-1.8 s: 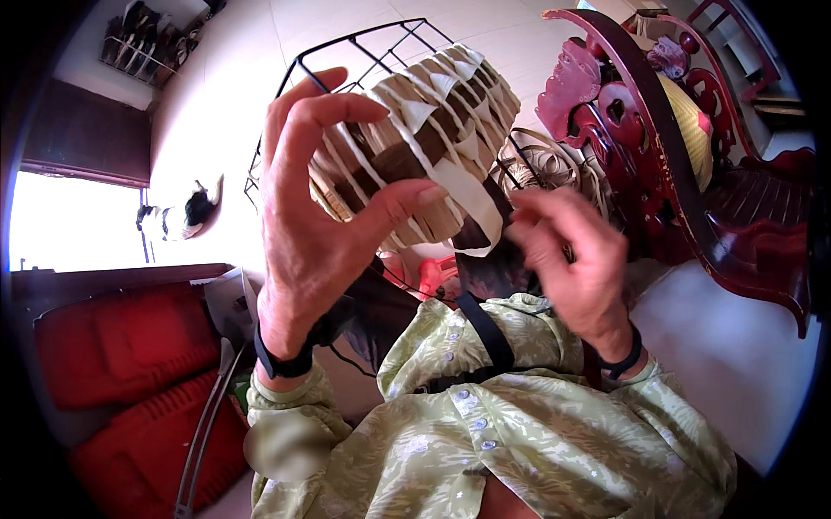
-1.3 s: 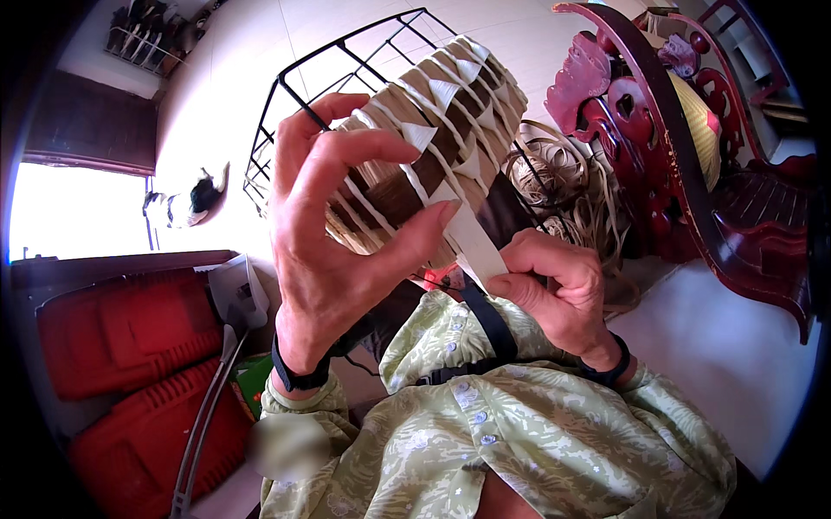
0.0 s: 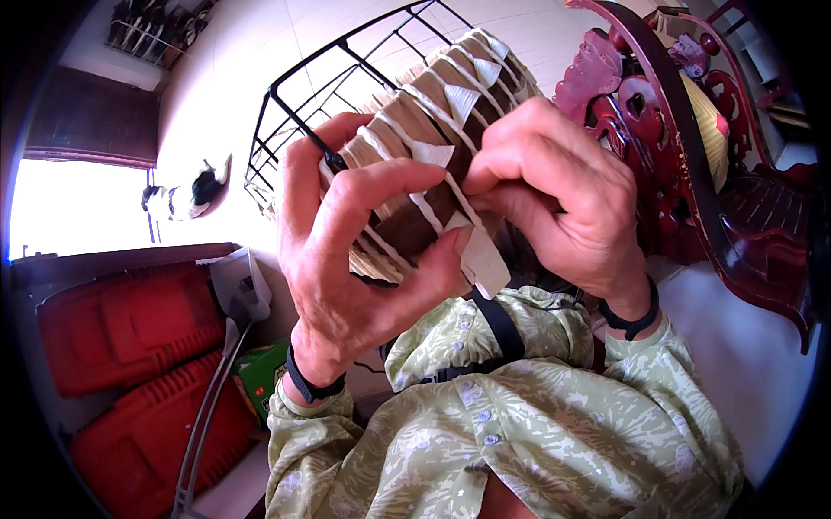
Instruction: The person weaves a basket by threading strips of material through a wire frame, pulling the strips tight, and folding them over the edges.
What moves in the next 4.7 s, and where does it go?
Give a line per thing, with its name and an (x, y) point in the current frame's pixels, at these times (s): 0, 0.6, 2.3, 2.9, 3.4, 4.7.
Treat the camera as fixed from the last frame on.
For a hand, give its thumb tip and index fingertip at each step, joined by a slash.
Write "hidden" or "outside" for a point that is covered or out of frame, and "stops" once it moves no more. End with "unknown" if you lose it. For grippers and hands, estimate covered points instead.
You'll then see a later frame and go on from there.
wire-frame woven basket: (400, 130) (394, 134) (415, 144) (410, 152) (392, 160) (373, 149)
white weaving strip: (479, 257) (478, 260) (482, 266) (511, 283) (527, 205) (410, 278)
left hand: (422, 236)/(413, 177) (417, 241)/(406, 175) (427, 225)/(394, 147) (451, 238)/(360, 140) (425, 348)/(407, 258) (410, 400)/(418, 327)
right hand: (478, 194)/(480, 171) (485, 191)/(483, 179) (494, 308)/(510, 295) (546, 380)/(574, 355) (533, 353)/(551, 352) (454, 184)/(457, 172)

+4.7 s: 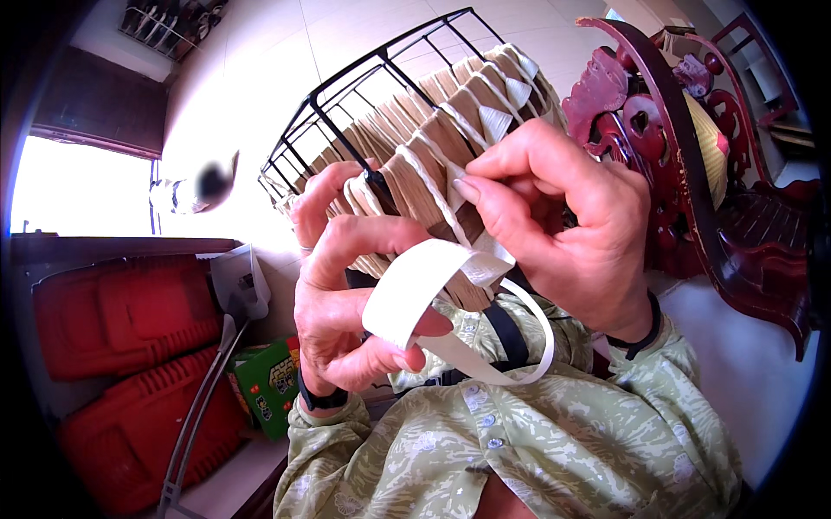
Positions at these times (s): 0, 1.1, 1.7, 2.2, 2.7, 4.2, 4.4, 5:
wire-frame woven basket: (409, 145) (425, 174) (429, 152) (462, 138) (450, 125) (430, 182) (430, 160) (445, 142)
white weaving strip: (422, 279) (446, 225) (646, 223) (705, 175) (591, 30) (592, 139) (549, 126) (469, 184)
left hand: (435, 388)/(441, 319) (437, 348)/(432, 278) (481, 239)/(478, 182) (519, 200)/(521, 184) (518, 192)/(543, 165) (515, 354)/(468, 151) (551, 336)/(485, 190) (481, 219)/(484, 180)
right hand: (482, 185)/(486, 173) (444, 365)/(446, 343) (651, 373)/(622, 365) (737, 248)/(761, 185) (641, 155)/(616, 112) (556, 232)/(572, 185) (553, 184)/(578, 175) (490, 272)/(510, 243)

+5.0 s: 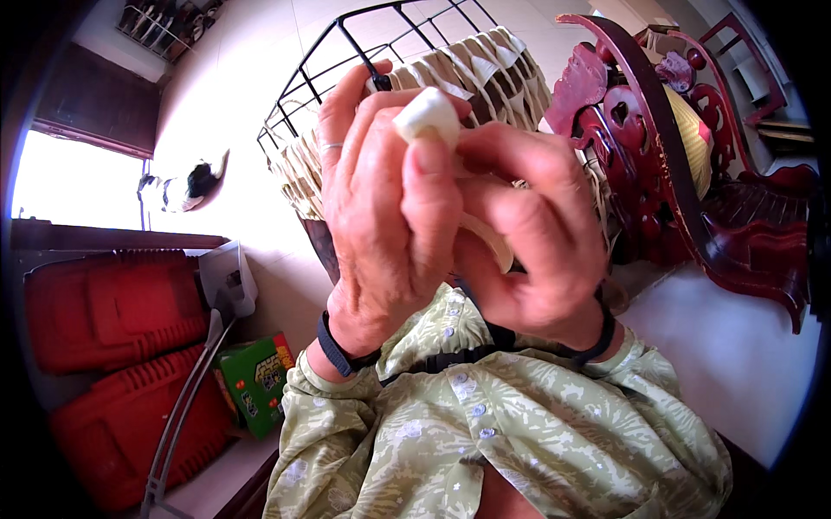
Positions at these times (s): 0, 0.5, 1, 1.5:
wire-frame woven basket: (409, 84) (408, 100) (417, 110) (423, 122)
white weaving strip: (431, 119) (420, 158) (412, 158) (389, 172)
left hand: (441, 143)/(447, 122) (411, 190)/(424, 78) (421, 195)/(436, 139) (360, 182)/(408, 170)
right hand: (457, 206)/(470, 167) (444, 210)/(465, 176) (438, 188)/(450, 188) (468, 227)/(474, 177)

